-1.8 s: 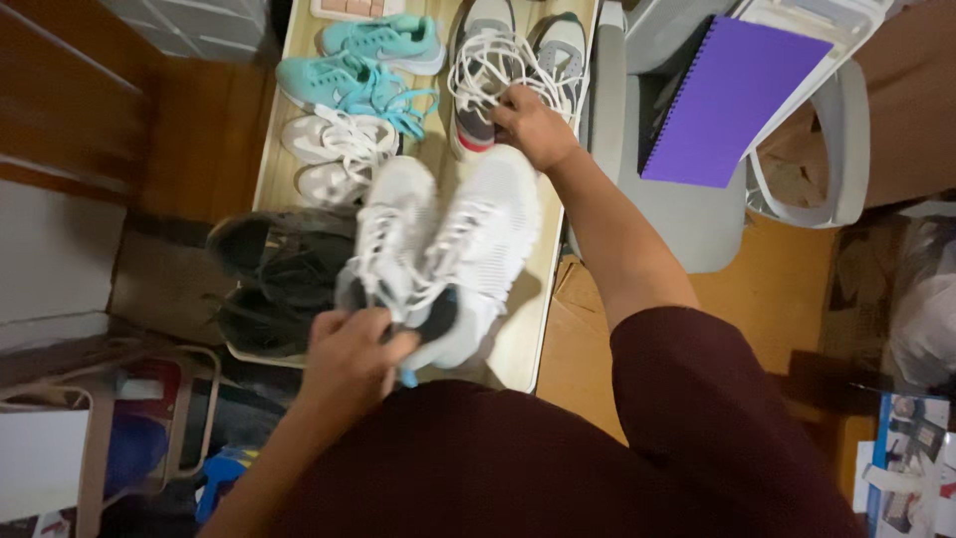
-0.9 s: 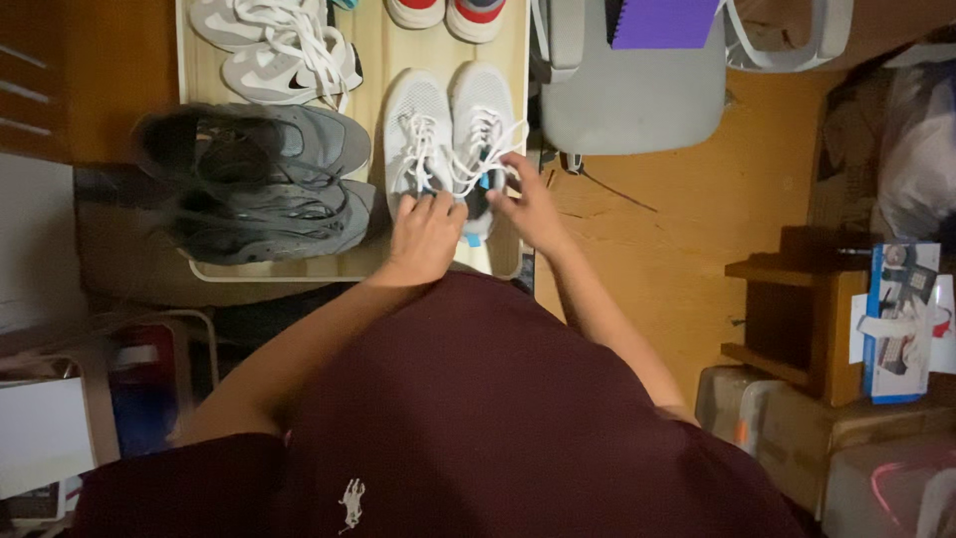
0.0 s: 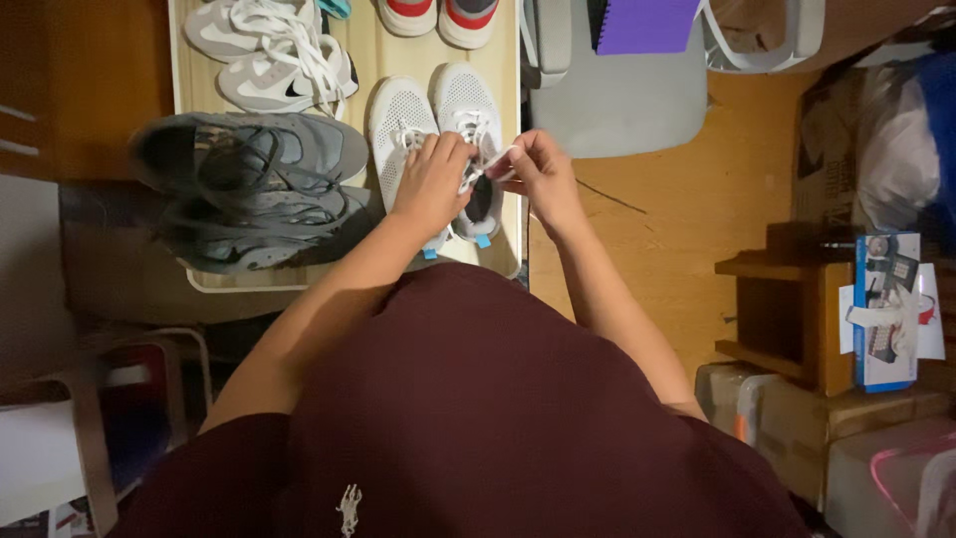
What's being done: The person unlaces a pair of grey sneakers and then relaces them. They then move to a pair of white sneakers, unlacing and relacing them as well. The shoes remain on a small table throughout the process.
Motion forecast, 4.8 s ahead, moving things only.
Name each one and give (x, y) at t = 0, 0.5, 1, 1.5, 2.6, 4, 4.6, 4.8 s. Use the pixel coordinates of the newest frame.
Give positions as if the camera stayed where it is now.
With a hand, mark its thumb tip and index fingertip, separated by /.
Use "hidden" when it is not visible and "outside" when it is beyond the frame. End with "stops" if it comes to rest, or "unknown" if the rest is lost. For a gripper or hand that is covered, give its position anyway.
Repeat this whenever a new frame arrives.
white shoelace: (484, 158) (499, 143) (474, 157) (464, 133) (460, 155) (433, 183) (468, 146) (473, 144)
left hand: (465, 191)/(472, 152) (461, 164)/(469, 152) (469, 159)/(467, 146) (446, 103)/(431, 58) (407, 200)/(404, 183) (362, 216)/(368, 207) (456, 145)/(456, 143) (464, 148)/(465, 144)
right hand: (515, 146)/(513, 154) (542, 100)/(516, 108) (485, 175)/(492, 144) (482, 160)/(487, 154) (474, 83)/(476, 42) (487, 126)/(472, 118) (484, 150)/(490, 146) (484, 150)/(492, 147)

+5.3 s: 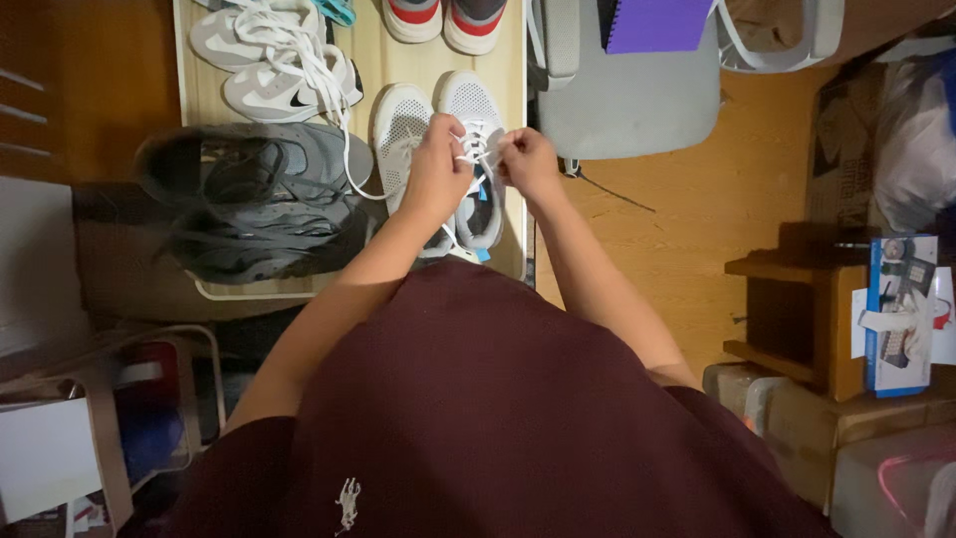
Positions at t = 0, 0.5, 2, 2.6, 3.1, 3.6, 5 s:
white mesh sneaker with blue tabs: (472, 161) (472, 161) (472, 161) (472, 161) (472, 161) (472, 161) (476, 142)
white shoelace: (475, 149) (476, 154) (478, 144) (477, 140) (471, 137) (474, 113) (463, 108)
left hand: (458, 159)/(454, 130) (430, 151)/(437, 138) (348, 120)/(363, 121) (330, 137)/(325, 135) (299, 99)/(295, 106) (391, 82)/(405, 27) (394, 14)/(399, 11)
right hand: (502, 142)/(501, 144) (523, 140)/(520, 130) (578, 136)/(573, 114) (605, 135)/(599, 147) (605, 131)/(596, 133) (514, 100)/(503, 92) (473, 246)/(459, 212)

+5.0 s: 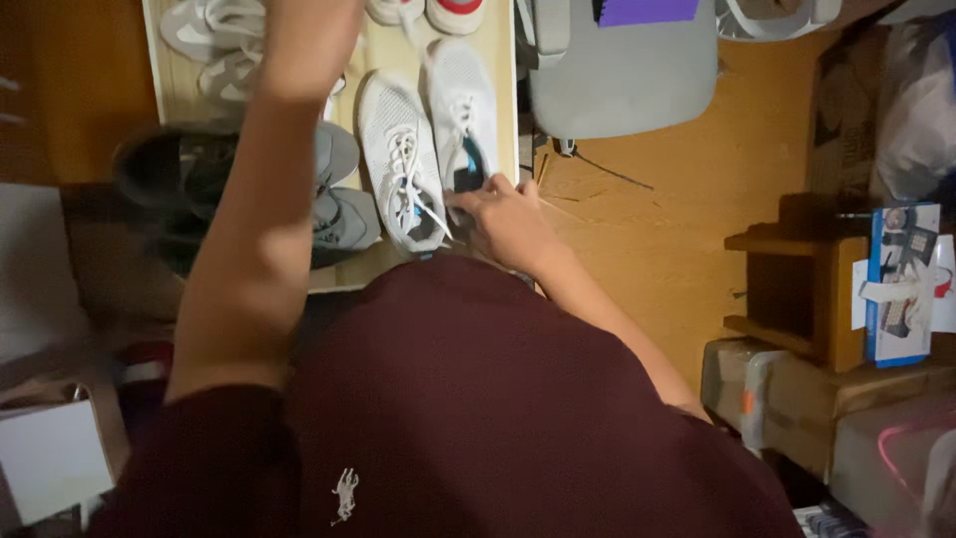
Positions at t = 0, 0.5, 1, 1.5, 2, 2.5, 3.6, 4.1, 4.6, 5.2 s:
white shoelace: (445, 99) (442, 154) (463, 137) (464, 136) (462, 139) (457, 136) (456, 130) (461, 126) (460, 121) (449, 142)
left hand: (366, 2)/outside (364, 178)/(376, 165) (449, 144)/(450, 132) (446, 138)/(436, 103) (434, 150)/(437, 117) (401, 128)/(397, 120) (347, 108)/(352, 107) (294, 87)/(300, 108) (287, 87)/(284, 84) (435, 176)/(429, 184)
right hand: (465, 240)/(448, 205) (486, 144)/(488, 138) (473, 145)/(484, 142) (486, 131)/(493, 134) (486, 124)/(486, 132) (528, 146)/(541, 141) (567, 104)/(582, 118) (589, 113)/(576, 98) (597, 118)/(594, 121) (473, 134)/(449, 105)

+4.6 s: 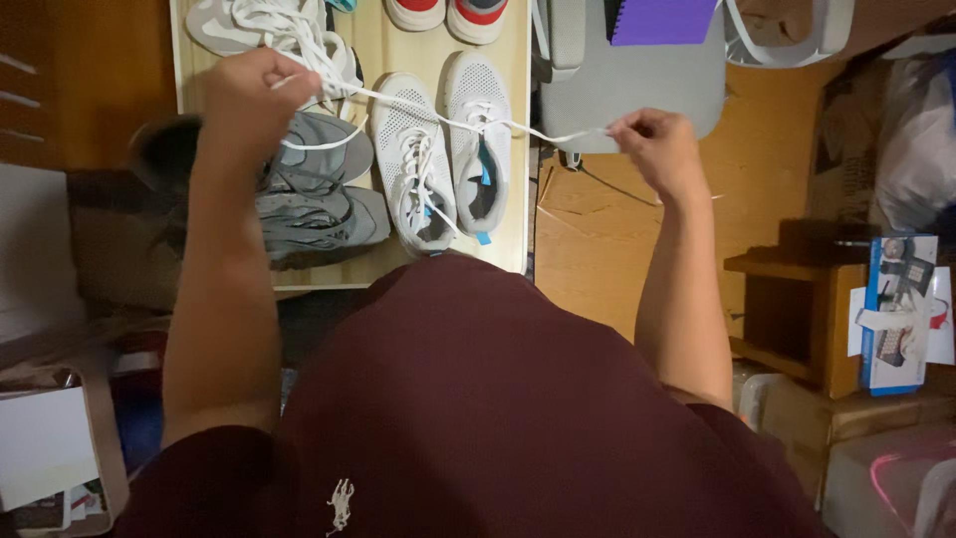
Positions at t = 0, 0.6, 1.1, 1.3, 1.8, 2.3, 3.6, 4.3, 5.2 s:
white shoelace: (478, 126) (472, 142) (477, 142) (479, 138) (476, 154) (484, 124) (480, 115) (485, 112) (490, 109)
left hand: (313, 82)/(310, 79) (456, 175)/(449, 182) (464, 124)/(459, 124) (469, 134)/(465, 130) (474, 130)/(465, 125) (472, 117)/(464, 99) (405, 112)/(395, 111) (374, 84)/(377, 86) (319, 44)/(331, 36)
right hand: (611, 130)/(607, 133) (497, 135)/(476, 105) (500, 129)/(502, 123) (502, 132)/(498, 131) (487, 128)/(495, 123) (503, 115)/(506, 113) (589, 115)/(582, 104) (594, 121)/(582, 121) (621, 100)/(620, 87)

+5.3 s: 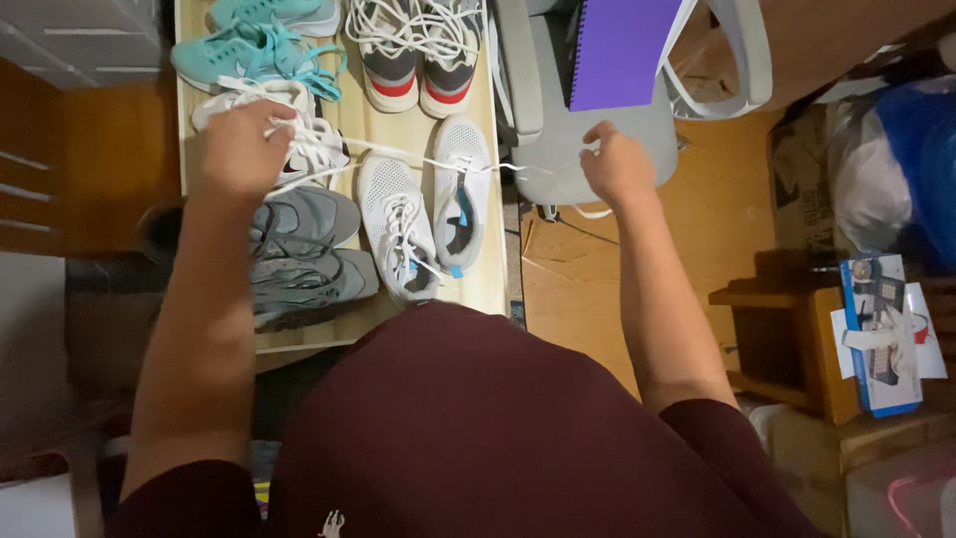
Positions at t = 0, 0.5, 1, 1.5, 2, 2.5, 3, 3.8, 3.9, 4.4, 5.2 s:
white mesh sneaker with blue tabs: (460, 193) (460, 193) (457, 193) (455, 217) stops
white shoelace: (460, 166) (432, 120) (405, 145) (423, 209) (451, 218) (449, 219) (452, 201) stops
left hand: (290, 131)/(294, 119) (434, 145)/(419, 90) (383, 156)/(377, 128) (396, 261)/(401, 246) (441, 207)/(441, 204) (444, 202)/(438, 196) (447, 203)/(442, 185) (396, 184)/(387, 174) (386, 183)/(374, 172) (352, 178)/(341, 179) (305, 164)/(299, 160)
right hand: (581, 156)/(585, 142) (479, 160)/(439, 64) (456, 257)/(444, 234) (488, 286)/(463, 281) (469, 208)/(471, 200) (469, 197)/(475, 191) (464, 205)/(470, 188) (513, 198)/(506, 201) (514, 196)/(508, 198) (531, 199)/(536, 202) (549, 193)/(547, 200)

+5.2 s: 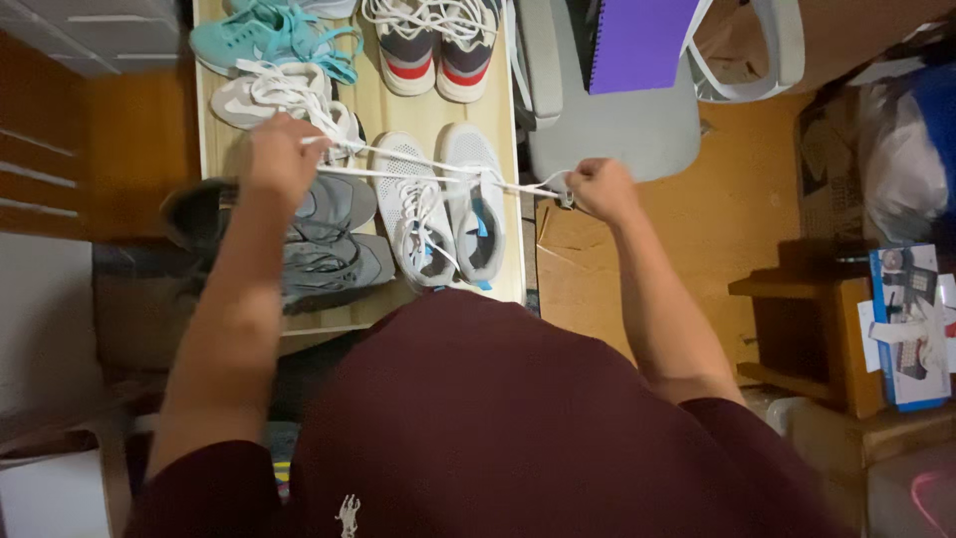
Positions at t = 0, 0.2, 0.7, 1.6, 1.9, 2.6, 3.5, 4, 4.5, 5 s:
white shoelace: (466, 176) (465, 174) (466, 167) (466, 159) (465, 142) (439, 185) (465, 137) (483, 90) (516, 66) (492, 126)
left hand: (323, 144)/(317, 140) (309, 126)/(297, 133) (286, 124)/(297, 121) (263, 74)/(269, 53) (387, 79)/(393, 57) (425, 227)/(430, 225) (464, 152)/(462, 145) (492, 168)/(485, 153) (480, 142)/(479, 142) (480, 133)/(486, 125)
right hand: (568, 175)/(567, 182) (609, 150)/(609, 160) (609, 162)/(595, 158) (620, 125)/(608, 82) (557, 96)/(546, 94) (505, 220)/(486, 198) (472, 108)/(473, 111) (493, 11)/(490, 14) outside (467, 189)/(475, 149)

